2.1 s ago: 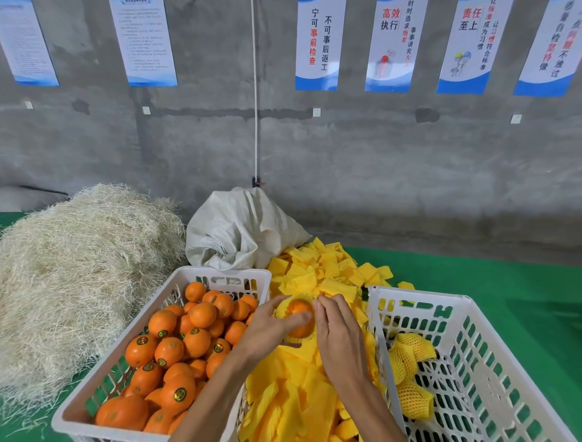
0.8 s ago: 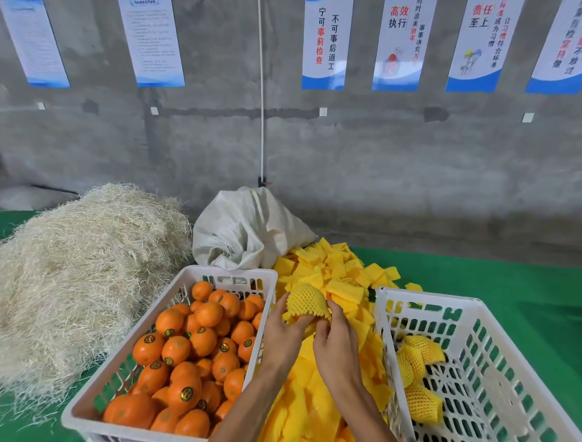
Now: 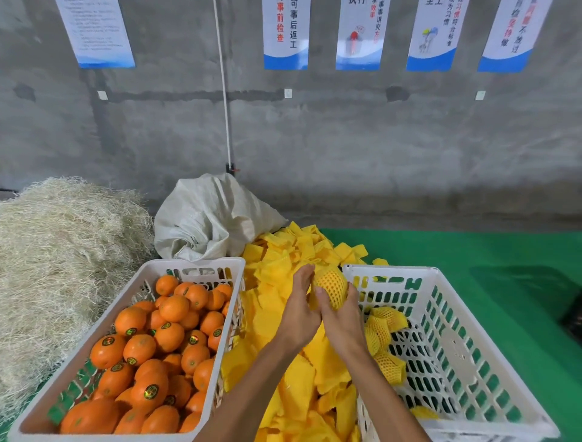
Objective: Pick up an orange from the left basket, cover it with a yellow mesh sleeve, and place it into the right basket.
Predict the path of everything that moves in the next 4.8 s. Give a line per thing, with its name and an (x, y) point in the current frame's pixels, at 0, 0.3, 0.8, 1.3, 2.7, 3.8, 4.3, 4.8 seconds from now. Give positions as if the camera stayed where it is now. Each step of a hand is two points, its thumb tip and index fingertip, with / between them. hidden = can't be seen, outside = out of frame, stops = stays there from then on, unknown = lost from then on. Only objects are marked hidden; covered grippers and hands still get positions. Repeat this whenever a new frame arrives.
orange: (329, 287) (387, 313) (393, 326) (403, 351) stops
yellow mesh sleeve: (329, 286) (387, 311) (393, 322) (407, 347) stops
orange: hidden hidden hidden hidden (189, 318) (273, 315) (261, 321) (272, 338)
yellow mesh sleeve: hidden hidden hidden hidden (243, 365) (294, 298) (289, 304) (295, 325)
left hand: (324, 301)/(311, 267) (372, 325)/(368, 289) (362, 312)/(363, 295) (246, 300)/(247, 285) (201, 332)/(189, 305) (298, 306)/(284, 301) (279, 316)/(272, 310) (278, 320)/(282, 324)
right hand: (319, 286)/(351, 276) (374, 315)/(399, 301) (380, 336)/(393, 320) (278, 322)/(285, 300) (250, 362)/(253, 346) (296, 312)/(304, 299) (305, 307)/(300, 319) (305, 315)/(296, 315)

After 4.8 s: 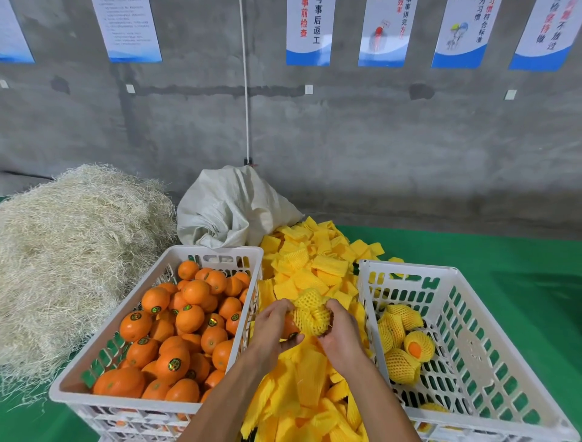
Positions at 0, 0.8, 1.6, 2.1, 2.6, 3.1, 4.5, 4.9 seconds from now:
orange: (288, 323) (293, 334) (319, 303) (319, 312) (317, 311) (318, 311) (311, 310) (310, 310)
yellow mesh sleeve: (311, 313) (321, 328) (337, 307) (318, 294) (316, 291) (317, 290) (309, 331) (307, 293)
left hand: (295, 306)/(298, 310) (308, 316)/(313, 319) (315, 296)/(321, 297) (316, 302)/(318, 311) (322, 305)/(314, 303) (320, 298)/(315, 309) (308, 292)/(304, 271) (328, 318)/(314, 294)
right hand: (322, 303)/(313, 303) (325, 300)/(313, 305) (345, 283)/(332, 289) (337, 291)/(319, 310) (336, 289)/(326, 308) (336, 287)/(324, 308) (332, 284)/(327, 304) (331, 289)/(327, 289)

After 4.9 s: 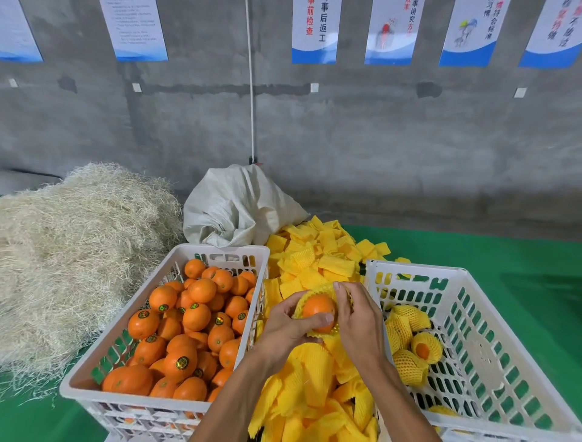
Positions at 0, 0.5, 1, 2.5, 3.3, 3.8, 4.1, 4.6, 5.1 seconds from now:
orange: (319, 311) (314, 302) (313, 301) (396, 298) (450, 360) stops
yellow mesh sleeve: (316, 293) (312, 288) (319, 290) (396, 294) (451, 362) stops
orange: (203, 291) (203, 291) (203, 291) (203, 291) (203, 291) (203, 291) (207, 289) (211, 286) (251, 299)
left hand: (336, 319)/(322, 294) (329, 301)/(314, 276) (325, 295)/(309, 272) (368, 302)/(369, 289) (339, 298)/(341, 289) (229, 308)/(222, 293) (217, 306)/(205, 280) (221, 294)/(201, 274) (264, 294)/(248, 292)
right hand: (339, 289)/(336, 290) (330, 291)/(327, 289) (338, 290)/(335, 283) (380, 301)/(423, 289) (344, 307)/(352, 288) (277, 333)/(283, 305) (282, 327)/(281, 311) (293, 313)/(292, 306) (272, 350)/(282, 330)

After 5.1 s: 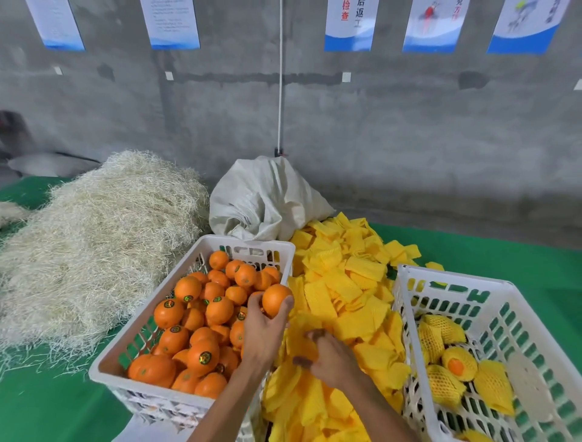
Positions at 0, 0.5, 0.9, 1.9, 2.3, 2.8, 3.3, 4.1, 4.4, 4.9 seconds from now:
orange: (276, 300) (286, 317) (283, 319) (299, 335) (291, 329) (279, 328) (291, 331) (306, 333) (306, 337) (299, 334)
yellow mesh sleeve: hidden (321, 352) (336, 355) (317, 325) (322, 328) (311, 336) (320, 337) (303, 309) (299, 315) (309, 313)
left hand: (291, 296)/(274, 292) (301, 316)/(281, 297) (292, 311)/(284, 306) (321, 332)/(310, 317) (305, 324)/(301, 312) (295, 315)/(296, 307) (285, 307)/(295, 304) (305, 324)/(306, 318) (307, 330)/(307, 326) (308, 329)/(292, 331)
right hand: (295, 353)/(305, 332) (318, 353)/(318, 348) (330, 354)/(338, 352) (320, 340)/(318, 327) (336, 330)/(327, 325) (321, 315)/(308, 318) (326, 315)/(316, 315) (316, 308)/(307, 309) (314, 311)/(304, 324) (320, 311)/(316, 316)

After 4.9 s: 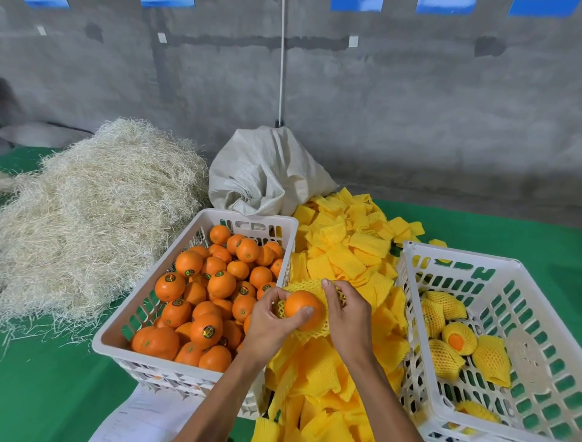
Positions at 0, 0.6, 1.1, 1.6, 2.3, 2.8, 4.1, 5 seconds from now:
orange: (304, 310) (292, 304) (291, 298) (304, 300) (300, 299) (334, 287) (423, 296) (423, 296)
yellow mesh sleeve: (314, 289) (281, 293) (291, 296) (304, 299) (301, 298) (333, 287) (422, 291) (422, 291)
left hand: (313, 305)/(296, 306) (308, 304)/(293, 297) (298, 303)/(293, 280) (291, 308)/(300, 287) (293, 301)/(301, 279) (330, 271)/(326, 275) (400, 298)/(393, 279) (230, 321)/(210, 301)
right hand: (326, 287)/(321, 292) (297, 295)/(303, 294) (317, 285)/(316, 276) (328, 282)/(320, 288) (316, 298)/(316, 280) (367, 277)/(356, 278) (460, 329)/(460, 308) (311, 329)/(316, 313)

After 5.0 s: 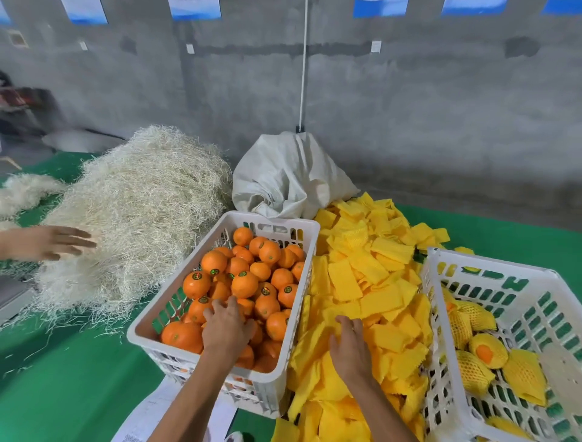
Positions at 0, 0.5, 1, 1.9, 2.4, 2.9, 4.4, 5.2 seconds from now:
orange: (231, 319) (231, 315) (298, 299) (338, 319) (349, 328) (351, 343) (363, 315) (356, 312)
yellow mesh sleeve: hidden (336, 316) (335, 304) (351, 299) (359, 311) (359, 313) (365, 314) (358, 312)
left hand: (252, 320)/(234, 300) (255, 318)/(239, 301) (324, 291)/(310, 293) (350, 319)/(342, 315) (361, 337)/(356, 331) (370, 343)/(362, 339) (350, 307)/(352, 299) (329, 300)/(329, 307)
right hand: (332, 332)/(336, 317) (327, 323)/(339, 320) (347, 306)/(349, 308) (362, 309)/(373, 324) (355, 325)/(346, 315) (358, 311)/(339, 300) (358, 303)/(353, 292) (352, 310)/(345, 305)

